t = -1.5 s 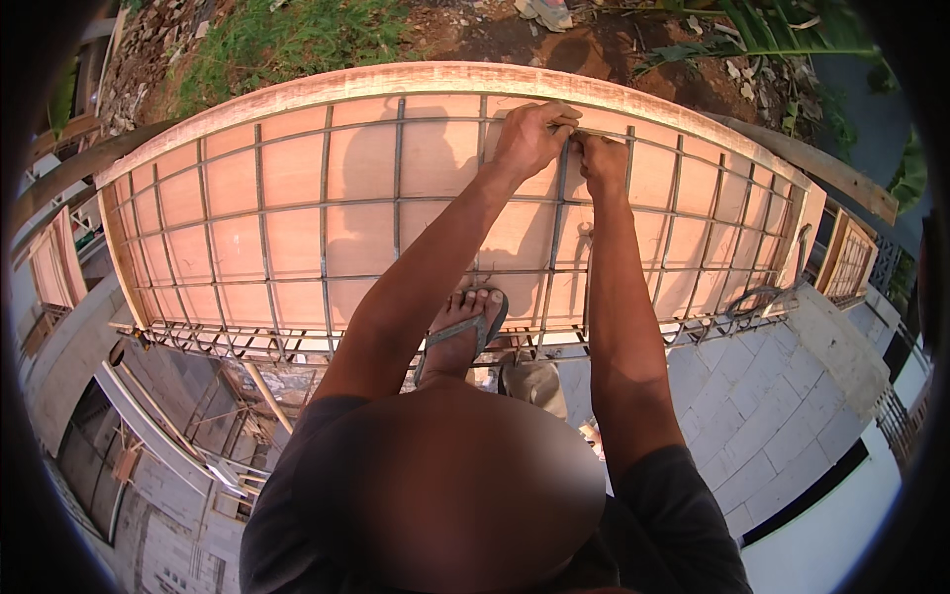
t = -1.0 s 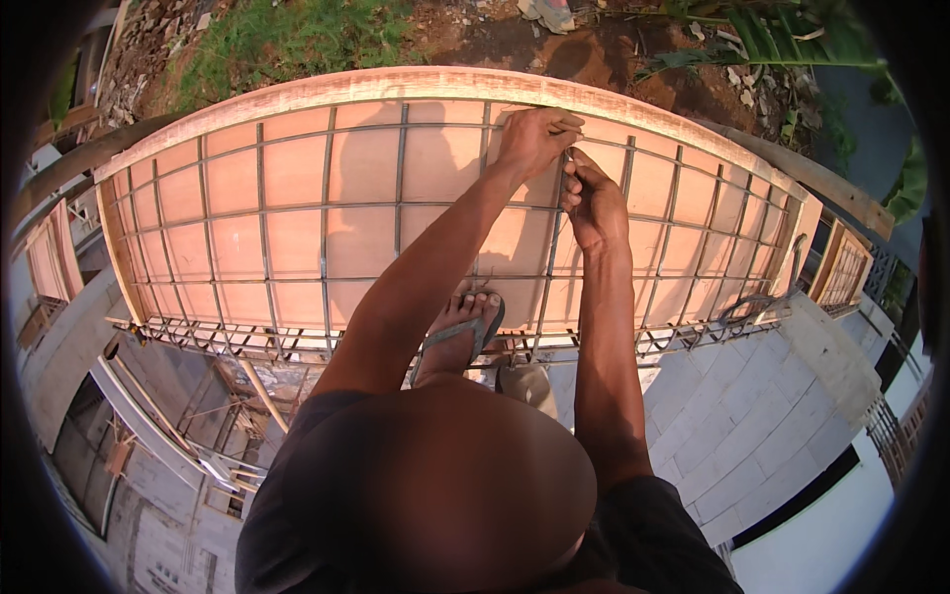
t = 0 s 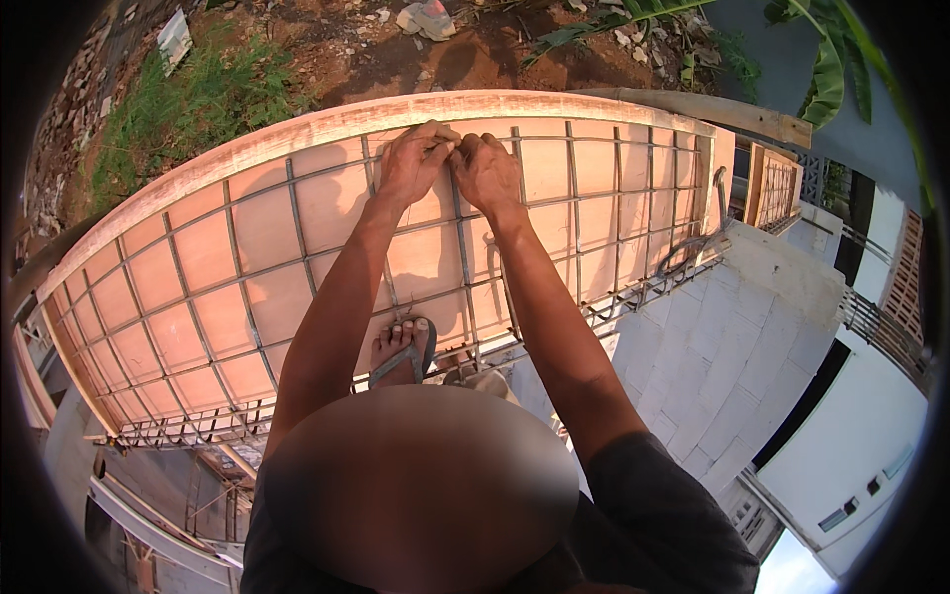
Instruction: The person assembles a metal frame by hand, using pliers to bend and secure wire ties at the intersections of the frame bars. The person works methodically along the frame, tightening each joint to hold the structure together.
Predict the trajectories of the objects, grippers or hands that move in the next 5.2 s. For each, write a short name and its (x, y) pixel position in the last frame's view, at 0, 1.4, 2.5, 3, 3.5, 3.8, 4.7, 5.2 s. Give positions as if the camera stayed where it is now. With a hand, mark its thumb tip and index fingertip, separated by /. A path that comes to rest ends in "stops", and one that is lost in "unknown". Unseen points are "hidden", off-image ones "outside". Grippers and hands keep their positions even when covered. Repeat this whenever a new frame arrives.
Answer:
long-handled metal pliers: (502, 279) (505, 274) (499, 200) (486, 195) (480, 196) (479, 184) (467, 209) (517, 185)
thin tie wire: (456, 144) (479, 149) (458, 146) (454, 143) (452, 144) (452, 142) hidden hidden
left hand: (448, 145)/(454, 137) (428, 163)/(444, 143) (433, 163)/(450, 145) (433, 159)/(449, 144) (433, 162)/(449, 144) (440, 161)/(453, 138) (484, 186)/(488, 152) (529, 185)/(531, 176)
right hand: (454, 155)/(463, 154) (510, 285)/(527, 260) (508, 191)/(503, 166) (494, 177)/(498, 172) (491, 193)/(509, 173) (499, 190)/(502, 182) (481, 224)/(496, 219) (552, 192)/(547, 178)

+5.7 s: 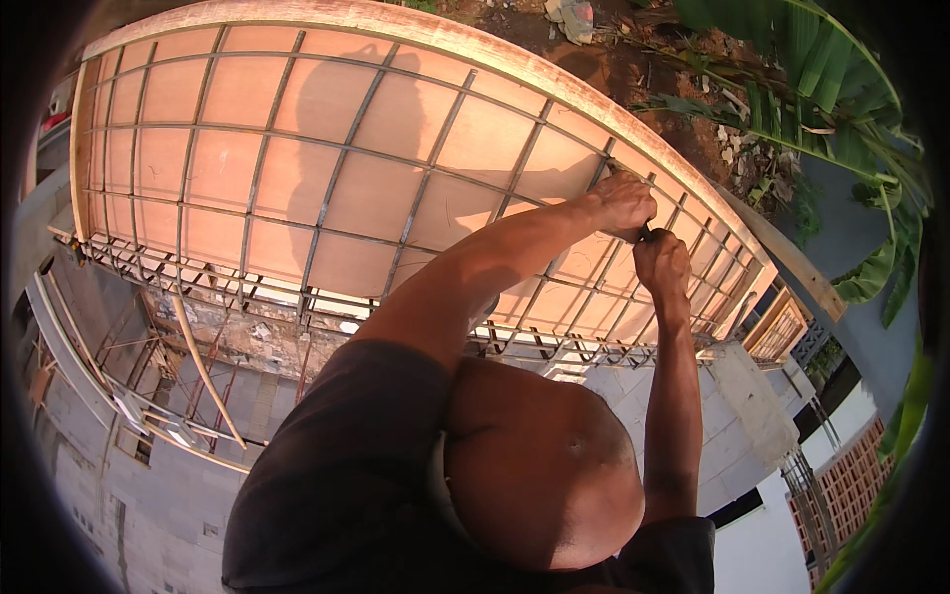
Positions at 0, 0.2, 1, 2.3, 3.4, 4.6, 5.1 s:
long-handled metal pliers: (641, 227) (628, 238) (525, 339) (511, 425) (527, 327) (517, 308) (517, 308)
thin tie wire: hidden hidden hidden (582, 409) hidden (376, 199) (375, 178)
left hand: (640, 217)/(631, 214) (614, 234)/(615, 225) (511, 331)/(510, 324) (558, 427)/(550, 420) (216, 410)/(214, 397) (362, 184)/(368, 194) (347, 152)/(369, 158)
right hand: (645, 240)/(646, 248) (624, 253)/(624, 259) (527, 353)/(534, 342) (503, 451)/(496, 428) (510, 352)/(543, 330) (402, 213)/(396, 202) (403, 206)/(393, 186)

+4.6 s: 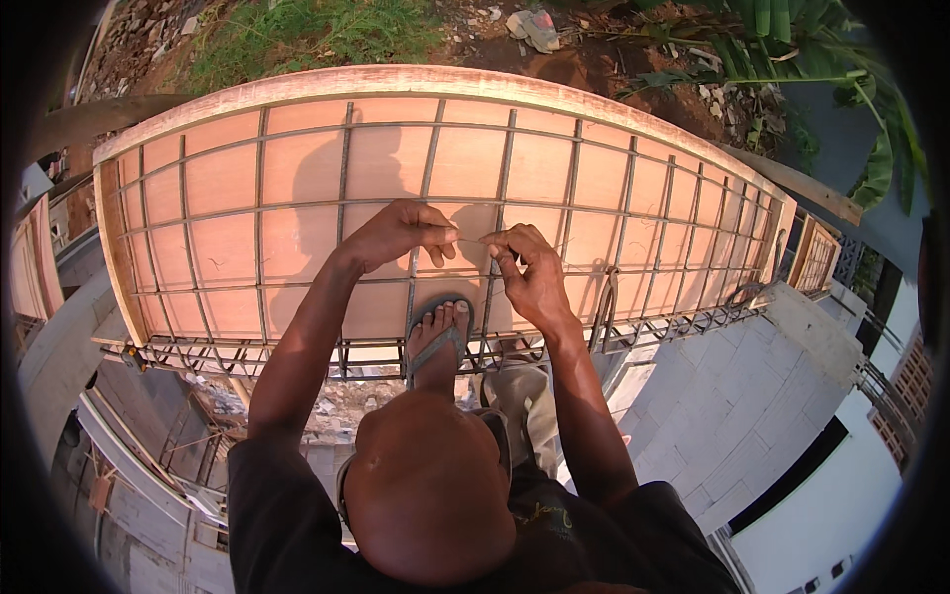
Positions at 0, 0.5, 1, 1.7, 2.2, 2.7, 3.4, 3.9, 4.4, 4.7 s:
thin tie wire: (471, 241) (463, 222) (470, 151) (467, 151) (457, 140) (455, 133) (450, 132) (449, 127) (444, 136) (446, 122)
left hand: (456, 230)/(458, 238) (430, 205)/(448, 207) (415, 134)/(412, 109) (441, 154)/(423, 138) (450, 157)/(431, 160) (422, 115)/(406, 108) (441, 111)/(432, 111) (442, 113)/(435, 106) (443, 131)/(448, 120) (441, 124)/(443, 112)
right hand: (499, 246)/(489, 239) (495, 240)/(483, 226) (490, 170)/(487, 163) (488, 166)/(486, 158) (468, 144)/(463, 136) (464, 135)/(473, 139) (458, 135)/(471, 141) (462, 139)/(461, 146) (453, 140)/(442, 142) (456, 109)/(464, 117)

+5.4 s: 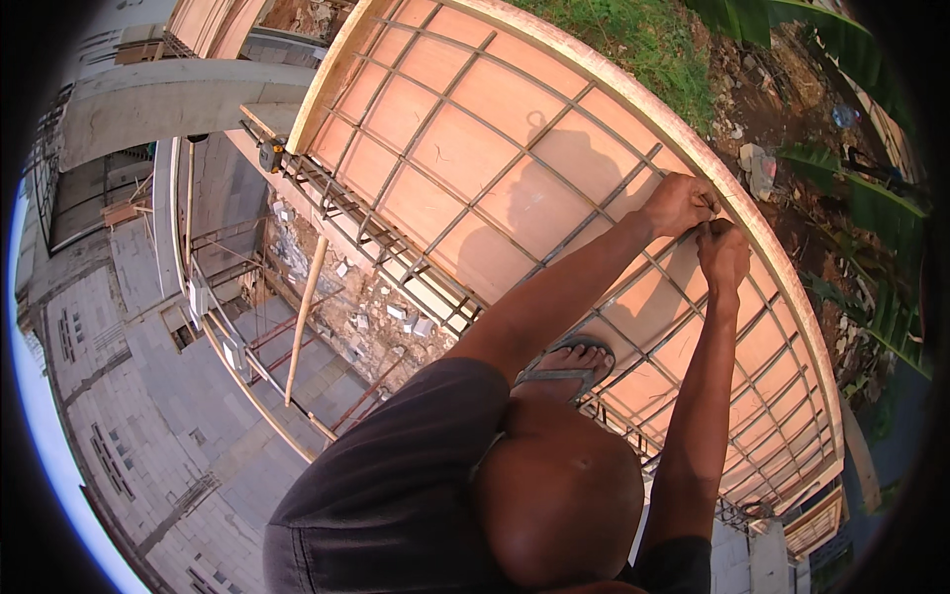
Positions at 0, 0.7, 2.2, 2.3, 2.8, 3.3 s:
long-handled metal pliers: hidden hidden (701, 444) (705, 441) (730, 290) (736, 272)
left hand: (712, 218)/(714, 214) (693, 203)/(691, 193) (698, 207)/(700, 201) (695, 209)/(697, 202) (700, 212)/(698, 209) (701, 216)/(699, 213)
right hand: (705, 222)/(709, 233) (713, 213)/(710, 230) (686, 445)/(687, 448) (700, 434)/(694, 428) (721, 290)/(721, 279) (733, 274)/(731, 280)

